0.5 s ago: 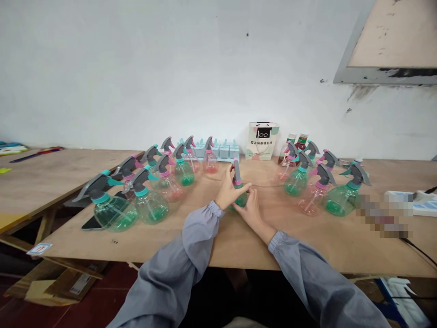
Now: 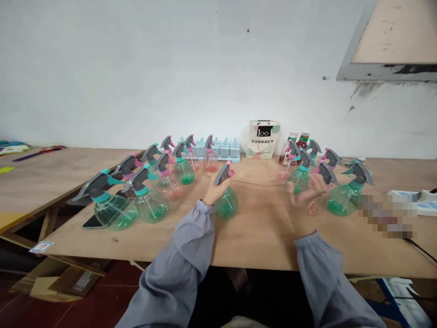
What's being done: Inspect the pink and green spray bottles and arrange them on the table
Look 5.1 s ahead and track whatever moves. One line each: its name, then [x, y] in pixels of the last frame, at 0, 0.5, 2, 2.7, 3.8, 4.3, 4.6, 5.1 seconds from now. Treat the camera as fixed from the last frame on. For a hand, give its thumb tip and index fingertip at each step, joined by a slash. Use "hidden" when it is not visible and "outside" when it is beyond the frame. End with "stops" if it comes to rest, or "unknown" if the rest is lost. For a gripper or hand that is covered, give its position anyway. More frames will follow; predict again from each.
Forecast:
green spray bottle with pink collar: [226, 196] [222, 198] [225, 202] [207, 191] [204, 170] stops
pink spray bottle with grey trigger head: [315, 193] [295, 192] [263, 183] [263, 184] [263, 183] [241, 193] [231, 199] [229, 210]
left hand: [233, 178]/[234, 171] [225, 184]/[230, 175] [222, 184]/[224, 182] [212, 176]/[214, 171] [211, 168]/[189, 161] [258, 185]/[240, 163] [243, 175]/[240, 171] [237, 181]/[238, 182]
right hand: [286, 185]/[306, 175] [288, 188]/[299, 181] [255, 184]/[264, 175] [256, 185]/[264, 174] [255, 184]/[263, 175] [236, 206]/[241, 184] [232, 213]/[233, 190] [288, 174]/[312, 167]

